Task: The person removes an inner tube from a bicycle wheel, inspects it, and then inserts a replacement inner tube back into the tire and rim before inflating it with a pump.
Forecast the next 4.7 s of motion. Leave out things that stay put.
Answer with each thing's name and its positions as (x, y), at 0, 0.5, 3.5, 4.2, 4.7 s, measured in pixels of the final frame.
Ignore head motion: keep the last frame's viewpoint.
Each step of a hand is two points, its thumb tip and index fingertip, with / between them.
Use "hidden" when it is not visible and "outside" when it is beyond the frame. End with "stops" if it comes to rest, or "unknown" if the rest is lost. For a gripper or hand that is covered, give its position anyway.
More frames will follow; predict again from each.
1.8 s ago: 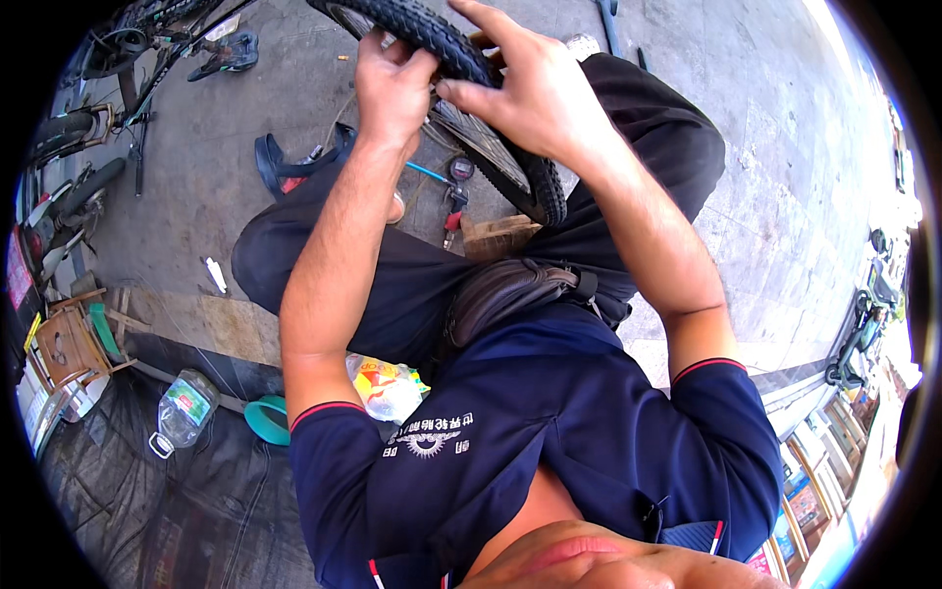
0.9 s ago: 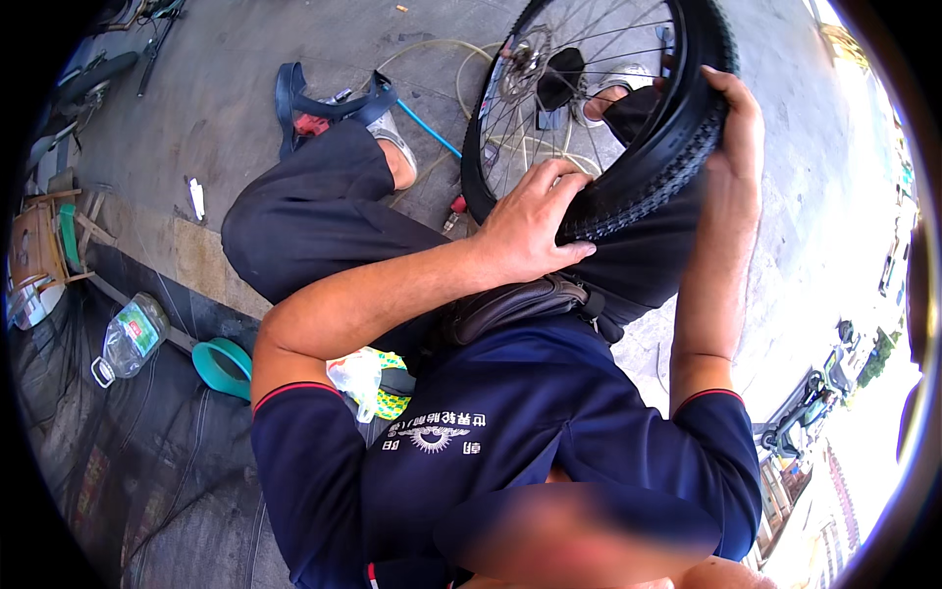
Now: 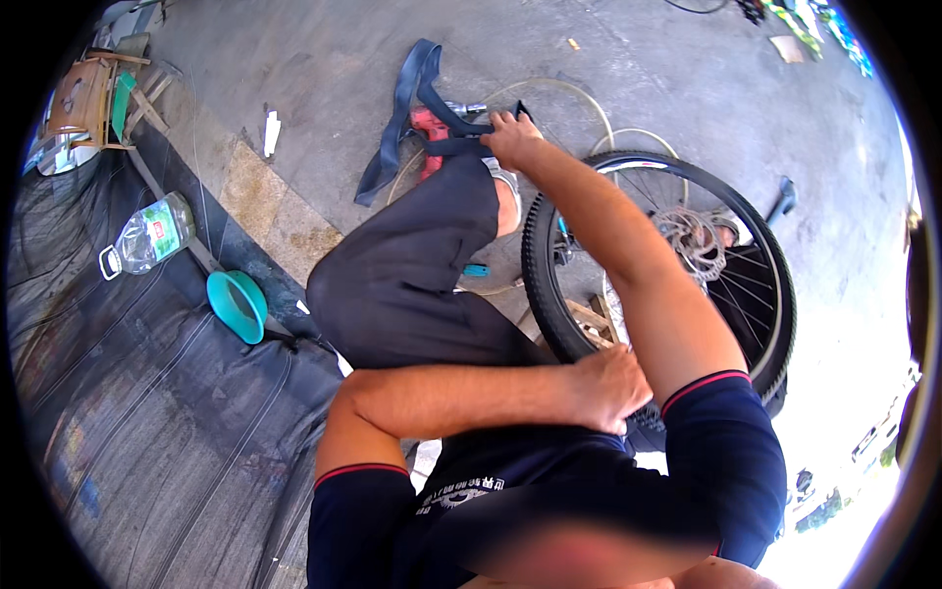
bicycle wheel with black knobby tire: (659, 280) (656, 281) (685, 278) stops
flat dark rubber inner tube: (419, 110) (443, 126) (863, 253) (857, 236) (875, 287)
left hand: (622, 429)/(650, 382) (626, 409)/(652, 363) unknown
right hand: (503, 152)/(490, 139) (510, 104)/(465, 63) (884, 294)/(886, 284) (878, 311)/(890, 283) (802, 339)/(887, 286)

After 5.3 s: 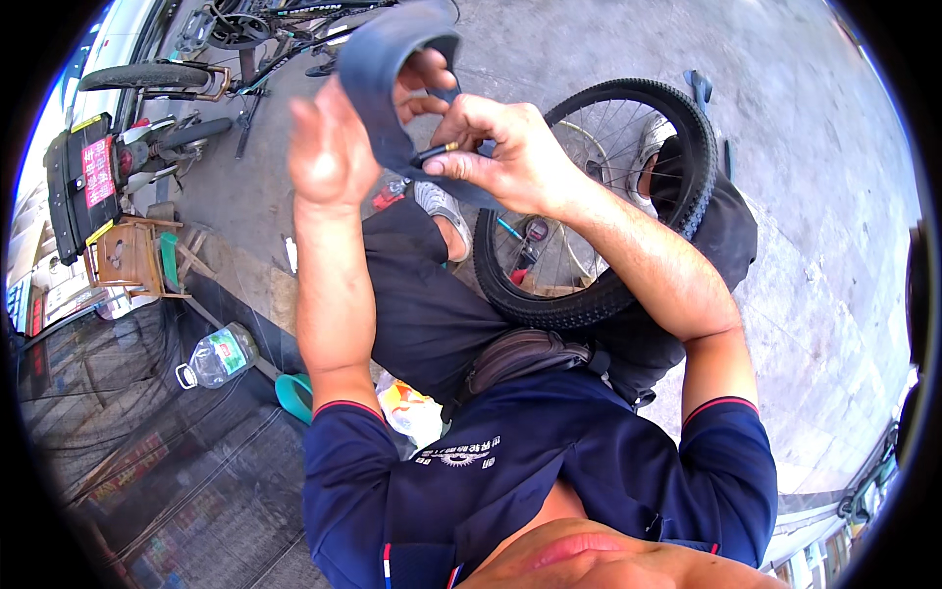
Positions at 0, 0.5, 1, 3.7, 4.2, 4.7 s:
bicycle wheel with black knobby tire: (596, 203) (596, 203) (596, 203) (529, 151) (553, 173) (528, 177)
flat dark rubber inner tube: (390, 88) (482, 119) (474, 207) hidden hidden (617, 110)
left hand: (293, 110)/(408, 39) (466, 128)/(471, 94) (441, 125)/(427, 121) (523, 181)/(488, 154) (516, 104)/(507, 108) (520, 180)/(521, 146)
right hand: (431, 175)/(445, 148) (482, 159)/(432, 87) (548, 116)/(552, 82) unknown

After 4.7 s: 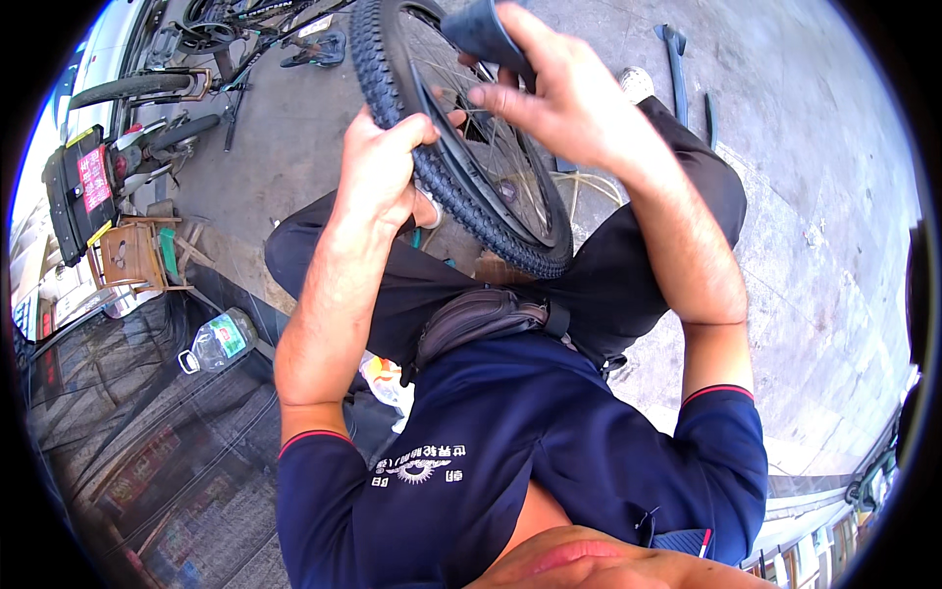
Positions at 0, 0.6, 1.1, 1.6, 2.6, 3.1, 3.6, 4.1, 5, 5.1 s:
bicycle wheel with black knobby tire: (464, 133) (461, 128) (446, 133) (436, 132) (413, 156) (415, 162) (428, 157) (430, 163) (472, 131) (474, 132)
flat dark rubber inner tube: (486, 37) (565, 133) (509, 150) (480, 162) (478, 161) (488, 170) (490, 155) (506, 137) (533, 153) (528, 157)
left hand: (433, 130)/(436, 99) (447, 105)/(463, 80) (441, 105)/(462, 77) (437, 103)/(455, 74) (411, 185)/(391, 184) (400, 171)/(387, 180) (412, 148)/(398, 152) (414, 137)/(407, 141) (490, 136)/(475, 134) (489, 137)/(475, 135)
right hand: (488, 79)/(483, 31) (593, 76)/(581, 62) (502, 152)/(504, 137) (477, 189)/(467, 169) (424, 151)/(419, 143) (429, 165)/(424, 156) (446, 149)/(443, 141) (485, 135)/(476, 123) (512, 160)/(526, 161) (507, 167)/(523, 166)

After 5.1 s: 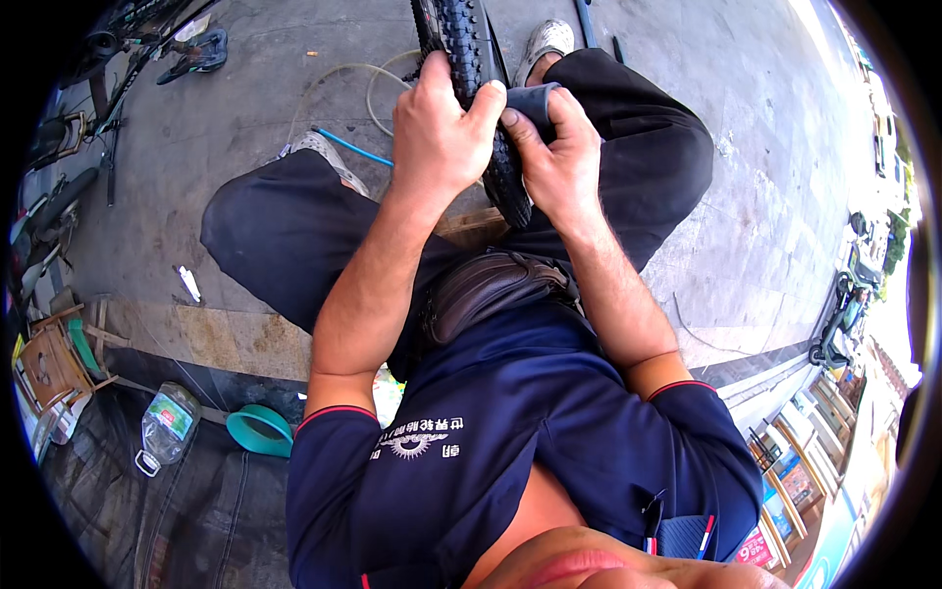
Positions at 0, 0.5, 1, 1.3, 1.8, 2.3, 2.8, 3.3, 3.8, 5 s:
bicycle wheel with black knobby tire: (471, 81) (462, 83) (473, 67) (473, 69) (455, 61) (483, 95) (489, 92) (480, 93) (471, 91) (370, 96)
flat dark rubber inner tube: (530, 106) (490, 78) (481, 102) (481, 100) (506, 107) (550, 126) (553, 111) (535, 109) (515, 93) (419, 85)
left hand: (494, 85)/(467, 86) (475, 89)/(454, 80) (436, 85)/(421, 61) (441, 88)/(421, 65) (452, 108)/(451, 80) (489, 115)/(483, 96) (492, 107)/(487, 87) (484, 107)/(477, 87) (469, 104)/(463, 81) (328, 200)/(252, 176)
right hand: (506, 119)/(523, 116) (491, 126)/(491, 77) (450, 125)/(452, 116) (449, 131)/(448, 119) (483, 139)/(483, 127) (529, 145)/(543, 132) (529, 123)/(541, 120) (505, 133)/(528, 124) (496, 133)/(510, 79) (352, 187)/(334, 99)

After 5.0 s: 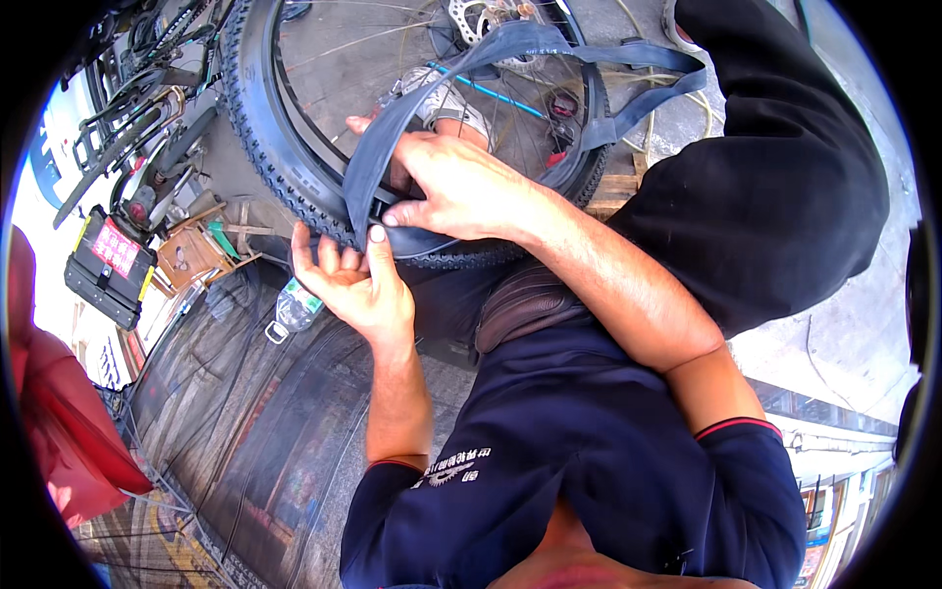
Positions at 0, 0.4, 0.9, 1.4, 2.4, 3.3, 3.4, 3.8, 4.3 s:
bicycle wheel with black knobby tire: (412, 96) (411, 95) (435, 147) (440, 160) (412, 122) (431, 97) (429, 94) (440, 77) (436, 74)
flat dark rubber inner tube: (478, 66) (472, 77) (421, 143) (475, 168) (389, 97) (473, 75) (471, 66) (493, 55) (487, 47)
left hand: (377, 230)/(300, 221) (357, 211)/(330, 191) (372, 121)/(374, 98) (407, 111)/(426, 110) (396, 125)/(406, 102) (400, 171)/(402, 141) (391, 177)/(396, 146) (396, 171)/(389, 146) (380, 161)/(365, 137)
right hand: (397, 217)/(361, 122) (389, 216)/(374, 148) (420, 134)/(420, 84) (469, 104)/(427, 70) (407, 160)/(349, 66) (441, 143)/(424, 121) (434, 149)/(412, 126) (435, 161)/(408, 143) (431, 141)/(415, 130)

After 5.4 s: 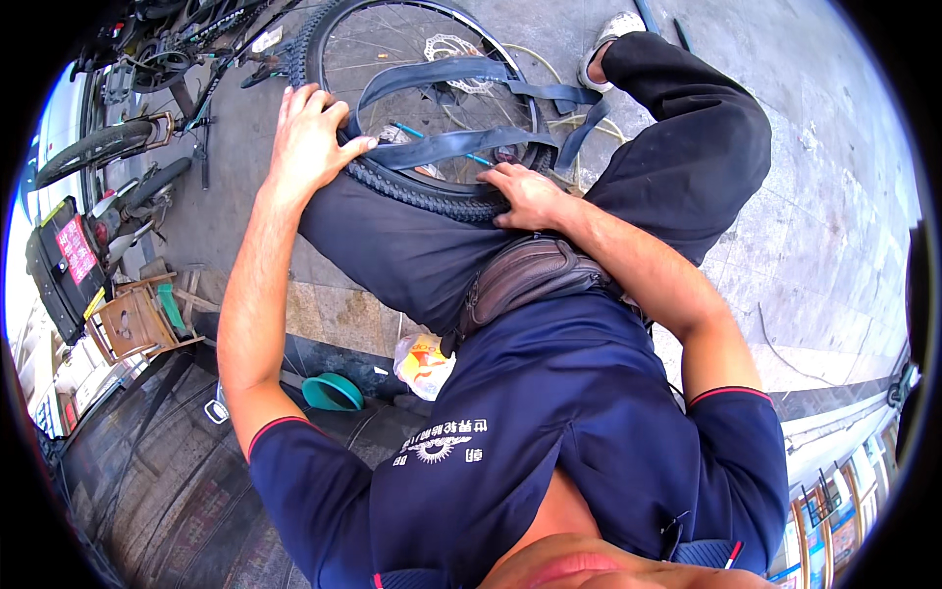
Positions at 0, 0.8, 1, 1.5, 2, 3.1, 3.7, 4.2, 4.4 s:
bicycle wheel with black knobby tire: (419, 106) (423, 99) (416, 106) (434, 98) (431, 98) (489, 96) (436, 97) (441, 121) (453, 130)
flat dark rubber inner tube: (464, 106) (474, 107) (467, 106) (472, 72) (465, 88) (504, 81) (478, 66) (481, 91) (491, 106)
left hand: (363, 137)/(339, 120) (457, 214)/(455, 197) (478, 214)/(481, 199) (439, 124)/(432, 120) (315, 119)/(324, 114) (440, 204)/(433, 166) (441, 137)/(401, 135) (424, 157)/(396, 160) (429, 173)/(416, 173)
right hand: (495, 221)/(483, 178) (563, 164)/(538, 147) (549, 151)/(536, 122) (476, 147)/(483, 135) (463, 207)/(433, 164) (584, 157)/(548, 113) (477, 143)/(471, 133) (481, 206)/(461, 181) (534, 218)/(533, 181)

